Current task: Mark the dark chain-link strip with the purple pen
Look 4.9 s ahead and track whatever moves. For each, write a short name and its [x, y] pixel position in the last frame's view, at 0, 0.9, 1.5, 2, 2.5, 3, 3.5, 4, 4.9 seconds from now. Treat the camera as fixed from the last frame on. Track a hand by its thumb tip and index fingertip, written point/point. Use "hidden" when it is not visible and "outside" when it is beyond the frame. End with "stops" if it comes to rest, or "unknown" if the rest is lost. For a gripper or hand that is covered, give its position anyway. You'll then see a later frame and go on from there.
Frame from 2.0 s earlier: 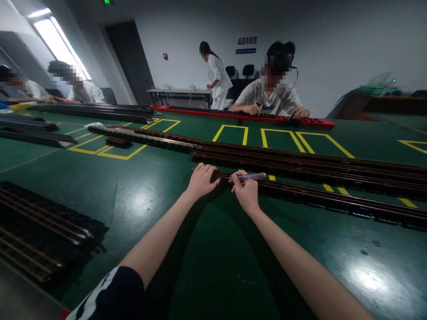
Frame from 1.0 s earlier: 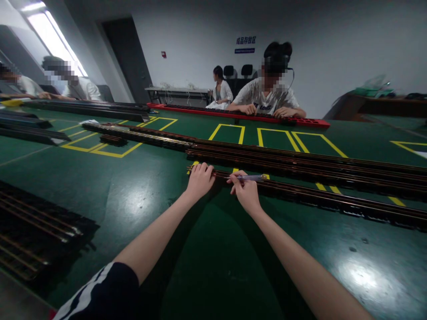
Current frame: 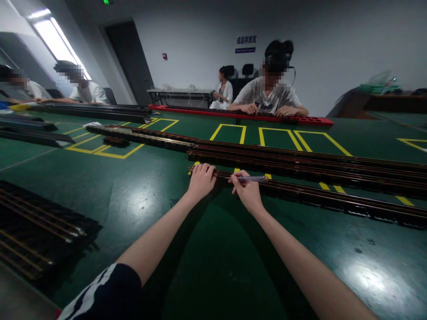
purple pen: [252, 179] [255, 177] [254, 177] [255, 177] [259, 177] [260, 178] [260, 177] [263, 177] [275, 182]
left hand: [213, 175]/[215, 171] [213, 175]/[215, 171] [210, 174]/[217, 171] [209, 176]/[220, 169] [220, 179]/[222, 171] [220, 178]/[221, 171] [220, 178]/[221, 172] [221, 178]/[223, 170] [236, 183]/[233, 175]
right hand: [230, 175]/[231, 179] [233, 174]/[235, 179] [232, 173]/[233, 179] [233, 173]/[233, 178] [238, 173]/[237, 179] [238, 175]/[238, 179] [237, 174]/[238, 179] [242, 173]/[242, 180] [250, 179]/[253, 185]

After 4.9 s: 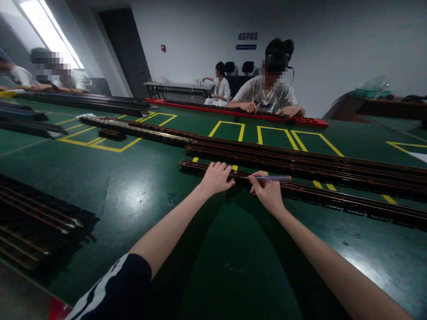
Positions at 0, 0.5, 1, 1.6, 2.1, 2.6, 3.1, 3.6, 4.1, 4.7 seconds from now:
purple pen: [271, 179] [273, 180] [278, 179] [276, 180] [284, 179] [280, 178] [276, 179] [280, 178] stops
left hand: [234, 179]/[230, 171] [233, 175]/[231, 171] [233, 175]/[231, 171] [233, 175]/[231, 170] [233, 175]/[231, 171] [233, 175]/[232, 171] [232, 175]/[235, 170] [232, 175]/[236, 170] [226, 173]/[235, 168] [227, 174]/[238, 169]
right hand: [248, 175]/[250, 181] [250, 177]/[252, 183] [255, 176]/[256, 184] [254, 176]/[254, 184] [261, 174]/[261, 184] [258, 175]/[258, 183] [255, 176]/[255, 183] [259, 175]/[258, 184] [258, 174]/[257, 184] [262, 174]/[260, 185]

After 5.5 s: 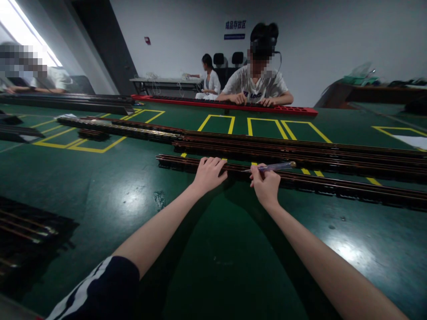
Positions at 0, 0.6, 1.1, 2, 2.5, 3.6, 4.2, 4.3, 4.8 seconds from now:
left hand: [226, 170]/[227, 163] [226, 170]/[227, 163] [226, 170]/[226, 163] [226, 169]/[227, 163] [223, 168]/[227, 161] [214, 167]/[224, 161] [229, 171]/[226, 162] stops

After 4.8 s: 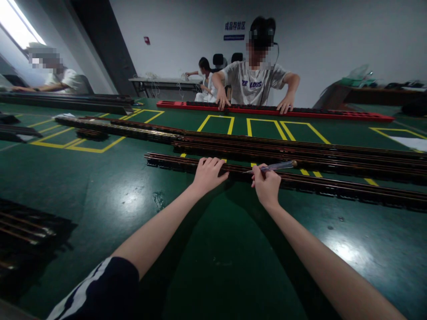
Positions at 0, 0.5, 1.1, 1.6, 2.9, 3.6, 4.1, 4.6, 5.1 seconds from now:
long dark chain-link strip: [270, 180] [269, 180] [268, 179] [266, 178] [264, 178] [264, 178] [263, 178] [262, 177] [259, 177]
left hand: [228, 171]/[225, 163] [227, 170]/[226, 163] [222, 169]/[227, 162] [219, 168]/[227, 162] [227, 172]/[226, 162] [228, 171]/[225, 163] [225, 169]/[228, 163] [223, 169]/[229, 163] [220, 169]/[230, 162]

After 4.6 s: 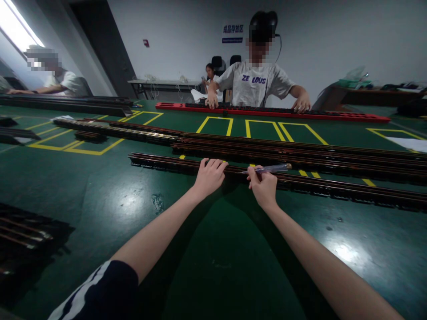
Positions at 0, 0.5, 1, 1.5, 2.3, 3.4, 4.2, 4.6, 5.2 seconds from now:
long dark chain-link strip: [260, 179] [258, 178] [256, 178] [254, 177] [254, 177] [253, 177] [249, 176] stops
left hand: [222, 171]/[228, 165] [218, 170]/[228, 164] [214, 171]/[226, 163] [211, 170]/[222, 164] [225, 172]/[226, 164] [221, 171]/[228, 165] [215, 171]/[227, 165] [226, 175]/[230, 164] [229, 175]/[229, 166]

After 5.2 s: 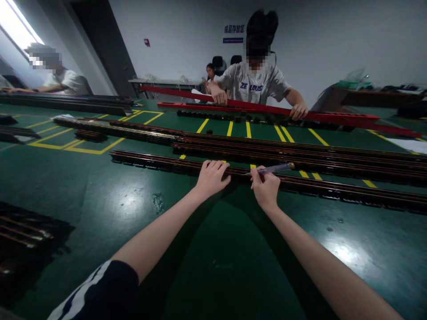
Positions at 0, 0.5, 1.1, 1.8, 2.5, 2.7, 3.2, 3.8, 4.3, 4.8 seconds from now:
long dark chain-link strip: [249, 176] [248, 176] [247, 176] [245, 176] [243, 175] [242, 175] stops
left hand: [230, 175]/[230, 166] [229, 173]/[229, 166] [227, 172]/[231, 166] [223, 171]/[229, 165] [220, 171]/[229, 165] [219, 171]/[228, 165] [215, 170]/[225, 164] [217, 170]/[226, 164] [224, 173]/[228, 165] [227, 173]/[228, 165]
right hand: [252, 167]/[252, 178] [252, 167]/[251, 179] [250, 167]/[250, 178] [246, 168]/[245, 176] stops

